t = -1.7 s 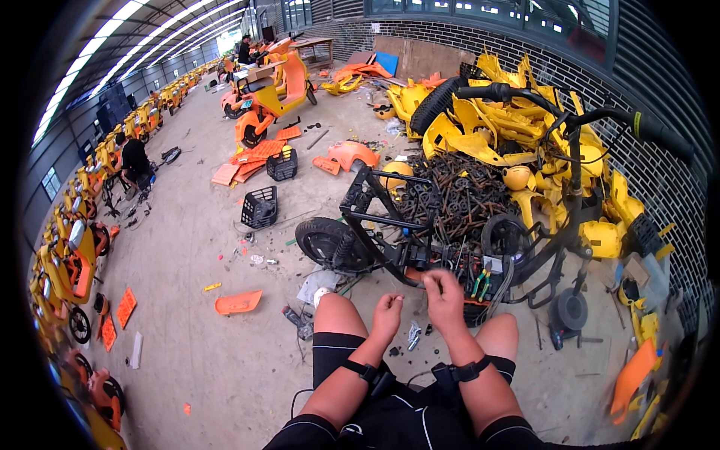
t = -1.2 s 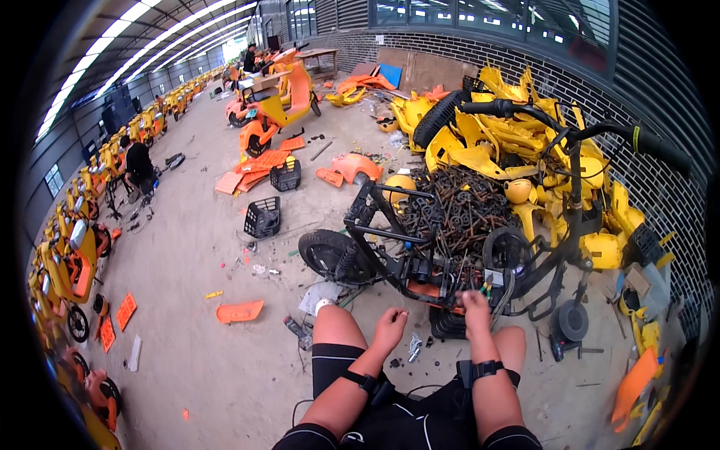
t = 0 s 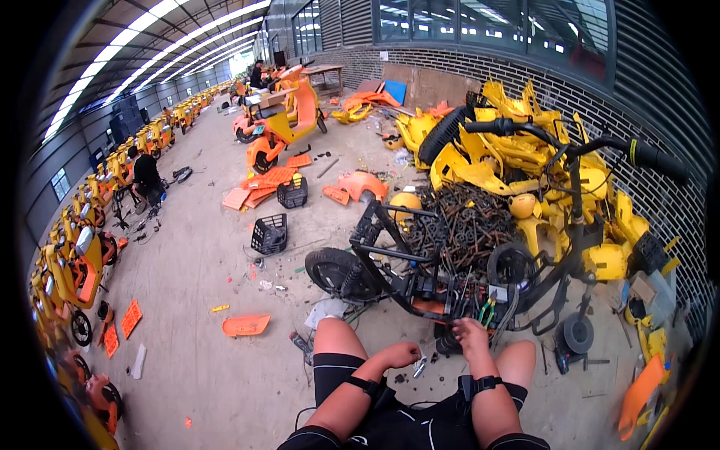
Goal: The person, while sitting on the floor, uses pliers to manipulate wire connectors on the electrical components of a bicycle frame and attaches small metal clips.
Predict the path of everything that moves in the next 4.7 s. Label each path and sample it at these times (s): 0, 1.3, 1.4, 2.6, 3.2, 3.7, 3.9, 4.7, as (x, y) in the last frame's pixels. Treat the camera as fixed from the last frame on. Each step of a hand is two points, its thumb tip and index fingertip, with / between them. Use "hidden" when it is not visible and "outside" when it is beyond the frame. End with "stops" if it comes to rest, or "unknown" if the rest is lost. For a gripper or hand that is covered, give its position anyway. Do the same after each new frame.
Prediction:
thin electrical wire with connector: (452, 322) (422, 352) (421, 352) (424, 353) (425, 351) (432, 345) (431, 346) (423, 346)
right hand: (465, 321)/(462, 322) (428, 357)/(423, 358) (427, 357)/(422, 357) (438, 353)/(434, 353) (432, 352)/(429, 352) (441, 345)/(437, 346) (439, 345)/(436, 347) (429, 344)/(426, 345)

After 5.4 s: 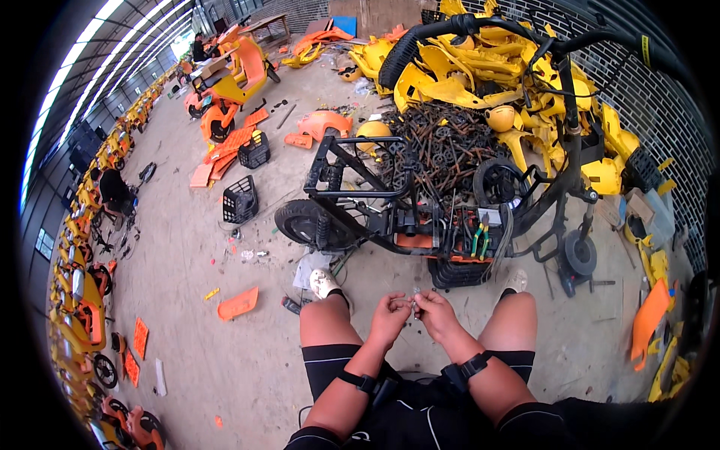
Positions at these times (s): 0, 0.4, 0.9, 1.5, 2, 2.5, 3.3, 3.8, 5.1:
thin electrical wire with connector: (411, 298) (414, 300) (414, 306) (435, 291) (433, 282) (429, 287) (442, 282) (437, 286) (433, 287)
left hand: (409, 305)/(402, 294) (412, 308)/(404, 294) (404, 309)/(396, 294) (406, 293)/(403, 285) (431, 288)/(427, 287) (430, 293)/(427, 291) (443, 286)/(446, 293) (437, 289)/(442, 293) (432, 294)/(427, 293)
right hand: (418, 295)/(414, 298) (423, 297)/(418, 300) (422, 304)/(418, 306) (443, 288)/(440, 290) (439, 279)/(435, 282) (435, 286)/(431, 289) (449, 281)/(445, 281) (442, 286)/(437, 284) (442, 289)/(437, 291)

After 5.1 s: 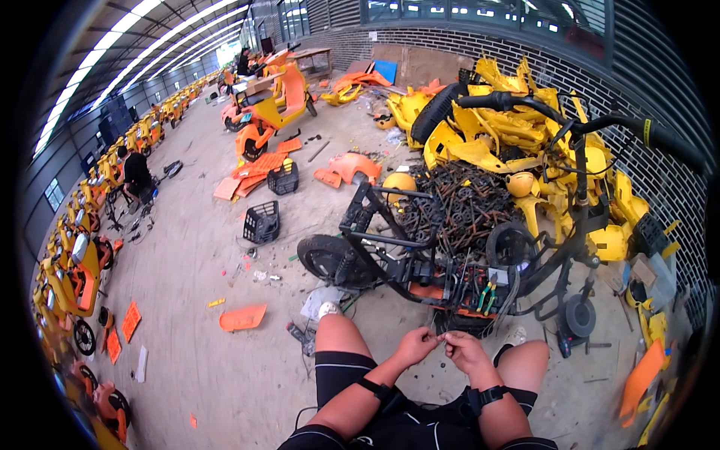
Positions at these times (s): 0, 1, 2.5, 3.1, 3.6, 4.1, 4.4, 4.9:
thin electrical wire with connector: (440, 335) (431, 322) (428, 341) stops
left hand: (438, 341)/(432, 340) (427, 325)/(425, 323) (424, 346)/(429, 343) (425, 344)/(426, 339) (425, 343)/(425, 334) (426, 344)/(426, 339) stops
right hand: (448, 337)/(443, 339) (441, 324)/(435, 326) (434, 343)/(431, 345) stops

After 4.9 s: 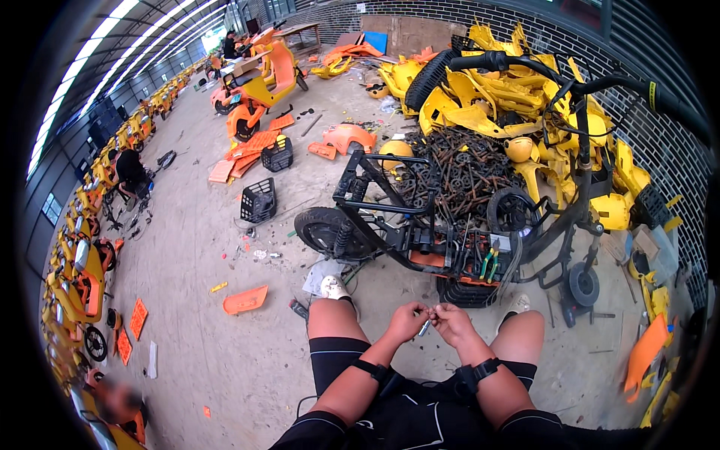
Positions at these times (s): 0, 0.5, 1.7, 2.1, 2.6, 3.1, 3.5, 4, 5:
thin electrical wire with connector: (432, 306) (431, 310) (432, 308) (430, 308) (432, 304) (440, 302) (433, 308) (428, 311) (430, 320)
left hand: (429, 312)/(425, 311) (422, 306)/(421, 303) (417, 298)/(420, 303) (419, 301)/(421, 303) (422, 305)/(424, 307) (422, 307)/(423, 309) (419, 304)/(419, 306) (419, 307)/(421, 310) (408, 316)/(408, 314)
right hand: (438, 306)/(435, 308) (438, 308)/(434, 309) (442, 306)/(438, 307) (441, 304)/(437, 306) (445, 301)/(441, 302) (445, 300)/(441, 301) (439, 306)/(435, 309) (435, 311)/(432, 315) (430, 323)/(428, 326)

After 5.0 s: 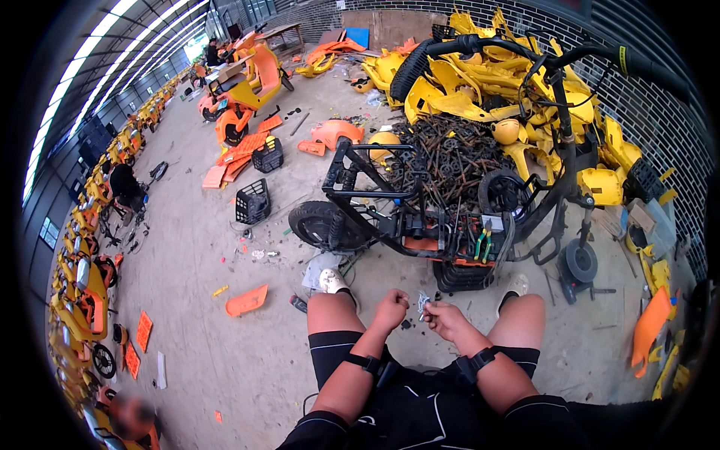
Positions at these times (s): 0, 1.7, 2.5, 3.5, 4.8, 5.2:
left hand: (405, 300)/(405, 298) (426, 309)/(420, 303) (426, 309)/(421, 305) (421, 304)/(419, 306) (425, 295)/(419, 296) (427, 298)/(419, 299)
right hand: (427, 305)/(425, 308) (430, 294)/(426, 295) (429, 293)/(427, 295) (437, 290)/(436, 291) (427, 295)/(424, 296) (428, 299)/(426, 301)

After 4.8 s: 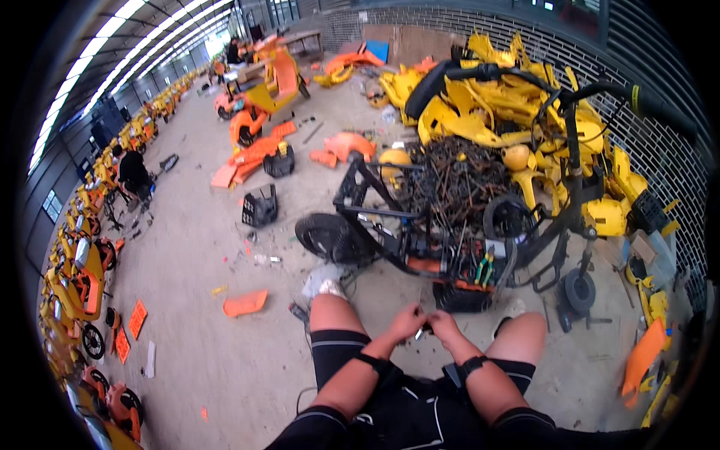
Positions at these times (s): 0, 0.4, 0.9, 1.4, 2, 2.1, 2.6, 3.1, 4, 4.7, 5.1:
thin electrical wire with connector: (426, 312) (426, 312) (422, 313) (425, 314) (425, 315) (425, 314) (412, 301) (407, 297) (420, 313) (419, 315) (414, 317)
left hand: (424, 313)/(418, 313) (425, 317)/(418, 317) (421, 316)/(415, 317) (423, 318)/(418, 318) (422, 318)/(416, 318) (421, 317)/(415, 316) (414, 304)/(411, 306) (410, 303)/(407, 306) (419, 310)/(416, 311) (418, 318)/(415, 318) (412, 317)/(409, 318)
right hand: (425, 313)/(422, 314) (426, 317)/(424, 319) (424, 320)/(423, 322) (425, 322)/(425, 322) (425, 322)/(426, 323) (425, 321)/(426, 323) (423, 326)/(424, 328) (417, 332)/(418, 334) (423, 316)/(419, 319) (423, 317)/(419, 320) (417, 313)/(414, 317)

